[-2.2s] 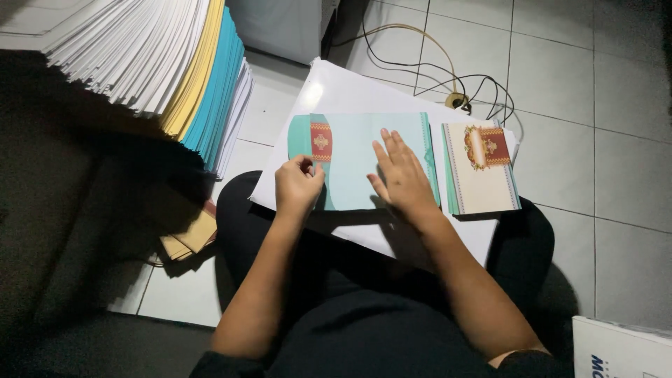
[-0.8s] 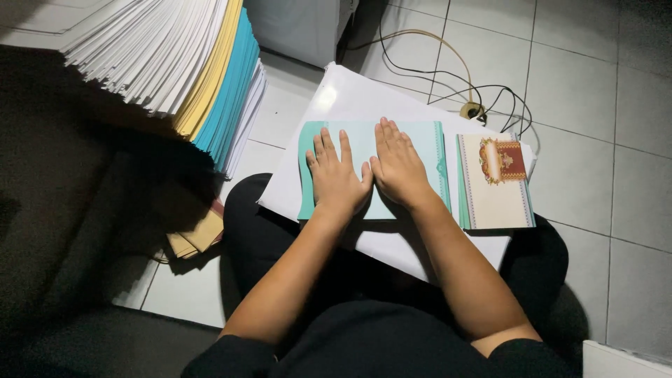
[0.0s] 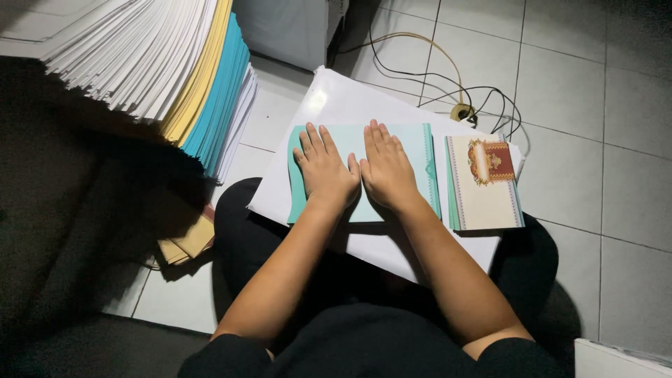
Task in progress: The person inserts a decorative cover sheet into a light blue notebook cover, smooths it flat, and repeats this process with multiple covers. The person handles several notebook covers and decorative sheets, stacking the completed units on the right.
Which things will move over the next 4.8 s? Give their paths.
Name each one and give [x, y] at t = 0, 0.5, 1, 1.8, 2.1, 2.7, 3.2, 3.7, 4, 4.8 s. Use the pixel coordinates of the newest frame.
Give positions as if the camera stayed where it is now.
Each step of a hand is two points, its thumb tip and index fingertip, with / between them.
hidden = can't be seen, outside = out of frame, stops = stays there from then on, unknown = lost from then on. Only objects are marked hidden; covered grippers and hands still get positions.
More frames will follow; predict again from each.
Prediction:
teal folding invitation card: [485, 183] [485, 183] [485, 183] [485, 183] [485, 183] [485, 183] [485, 183] [489, 182] [489, 174] [378, 188]
left hand: [352, 157]/[321, 130] [353, 158]/[322, 131] [342, 178]/[324, 150] [330, 164]/[344, 149] [355, 186]/[369, 172] [377, 196]/[392, 183] [405, 169]/[421, 153] [390, 186]/[391, 181] [386, 185]/[388, 178] [369, 202]/[349, 174]
right hand: [363, 162]/[368, 129] [368, 185]/[377, 153] [365, 160]/[369, 130] [354, 166]/[359, 135] [364, 166]/[369, 133] [365, 166]/[371, 132] [438, 176]/[440, 172] [454, 197]/[476, 187] [497, 188]/[495, 199] [411, 201]/[404, 198]

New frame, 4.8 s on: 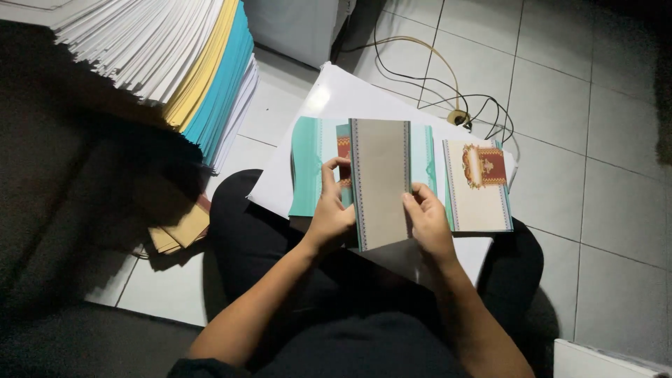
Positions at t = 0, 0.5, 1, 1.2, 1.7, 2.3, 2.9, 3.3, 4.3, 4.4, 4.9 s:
teal folding invitation card: [379, 184] [380, 179] [383, 175] [378, 174] [377, 172] [377, 171] [369, 171] stops
left hand: [372, 197]/[354, 168] [367, 185]/[344, 129] [358, 181]/[339, 131] [339, 179]/[325, 143] [343, 173]/[332, 146] [335, 175]/[317, 138] [345, 175]/[343, 157] [359, 165]/[334, 134] [343, 166]/[327, 138] [343, 153]/[324, 126] [337, 153]/[334, 129]
right hand: [410, 199]/[402, 195] [385, 215]/[400, 174] [422, 188]/[424, 192] [424, 191]/[431, 196] [426, 190]/[444, 184] [362, 191]/[372, 157] [361, 192]/[371, 157] [364, 181]/[371, 148] [357, 164]/[366, 135] [359, 168]/[368, 139] [364, 187]/[370, 156]

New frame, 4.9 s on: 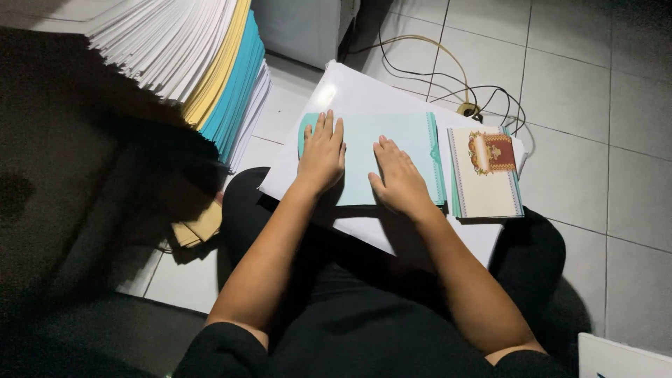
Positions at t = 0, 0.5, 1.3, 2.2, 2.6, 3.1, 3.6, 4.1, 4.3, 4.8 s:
teal folding invitation card: [373, 160] [339, 159] [361, 170] [345, 172] [354, 170] [378, 148] [385, 181] [379, 187] [377, 186] [388, 171]
stack of unfolded teal cards: [373, 162] [341, 160] [361, 171] [345, 173] [354, 170] [378, 142] [385, 171] [382, 178] [381, 178] [389, 164]
left hand: [344, 143]/[340, 120] [296, 135]/[277, 129] [316, 140]/[288, 115] [289, 140]/[278, 129] [289, 139]/[280, 122] [289, 130]/[289, 101] [308, 150]/[280, 103] [327, 158]/[332, 127] [316, 158]/[306, 112] [317, 160]/[311, 136]
right hand: [370, 174]/[376, 145] [387, 175]/[410, 153] [426, 157]/[442, 154] [403, 166]/[414, 162] [413, 157]/[430, 150] [442, 144]/[458, 141] [469, 182]/[495, 136] [417, 173]/[423, 117] [421, 168]/[419, 126] [471, 151]/[466, 144]

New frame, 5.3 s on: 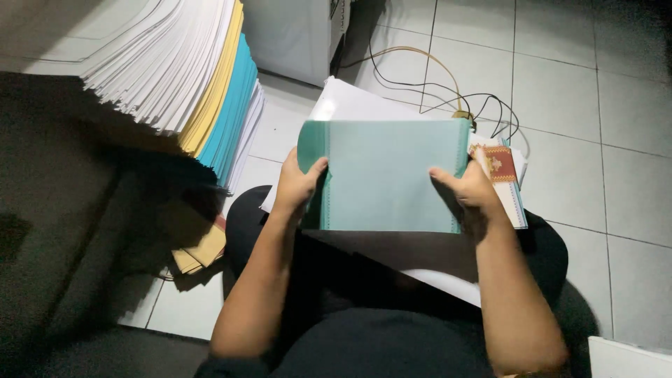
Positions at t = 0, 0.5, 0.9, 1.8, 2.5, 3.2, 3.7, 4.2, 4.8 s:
teal folding invitation card: [501, 186] [501, 186] [501, 186] [501, 186] [490, 183] [469, 161] [375, 187] [389, 179] [386, 182]
left hand: [332, 160]/[319, 150] [376, 190]/[355, 156] [380, 190]/[356, 155] [378, 188]/[355, 156] [375, 186]/[356, 155] [381, 190]/[389, 176] [371, 203]/[370, 181] [344, 183]/[341, 174] [341, 187]/[340, 179]
right hand: [419, 175]/[443, 165] [407, 171]/[425, 160] [396, 191]/[401, 163] [455, 200]/[480, 177] [468, 192]/[484, 194] [514, 174]/[508, 181] [385, 207]/[390, 176] [444, 194]/[459, 168] [441, 198]/[450, 180]

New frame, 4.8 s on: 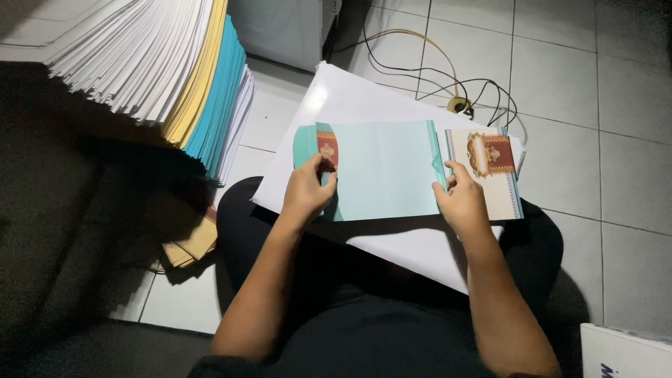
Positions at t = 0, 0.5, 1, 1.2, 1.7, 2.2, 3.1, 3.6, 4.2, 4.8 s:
left hand: [335, 176]/[333, 167] [337, 176]/[333, 166] [302, 181]/[287, 154] [323, 175]/[324, 155] [367, 168]/[343, 138] [363, 152]/[328, 125] [357, 152]/[324, 124] [361, 166]/[342, 135] [341, 157]/[323, 132] [351, 159]/[340, 133]
right hand: [437, 185]/[446, 167] [378, 184]/[378, 153] [379, 182]/[378, 152] [384, 182]/[378, 152] [383, 162]/[373, 132] [384, 189]/[374, 159] [365, 162]/[367, 131] [375, 176]/[380, 146] [369, 157]/[374, 129] [375, 190]/[382, 159]

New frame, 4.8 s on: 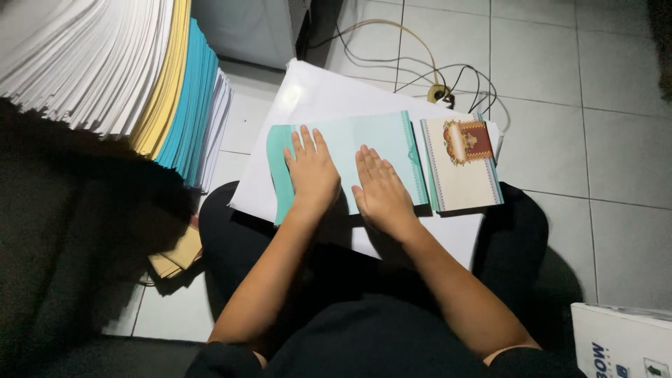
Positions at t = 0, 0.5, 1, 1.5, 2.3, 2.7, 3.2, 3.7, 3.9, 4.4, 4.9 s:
teal folding invitation card: [463, 164] [463, 164] [463, 164] [464, 163] [454, 163] [373, 164] [359, 159] [353, 167] stops
left hand: [326, 157]/[314, 132] [346, 157]/[318, 134] [346, 158]/[318, 136] [345, 158]/[318, 135] [380, 178]/[375, 155] [349, 175]/[357, 169] [294, 166]/[295, 169] [296, 174]/[294, 178] [295, 174]/[293, 177] [296, 174]/[293, 179] [297, 180]/[279, 165]
right hand: [352, 187]/[357, 155] [422, 159]/[445, 151] [426, 160]/[444, 147] [424, 157]/[447, 138] [500, 151]/[495, 167] [380, 168]/[417, 134] [411, 177]/[421, 153] [410, 181]/[419, 156] [412, 181]/[422, 158] [349, 180]/[351, 152] [339, 189]/[351, 149]

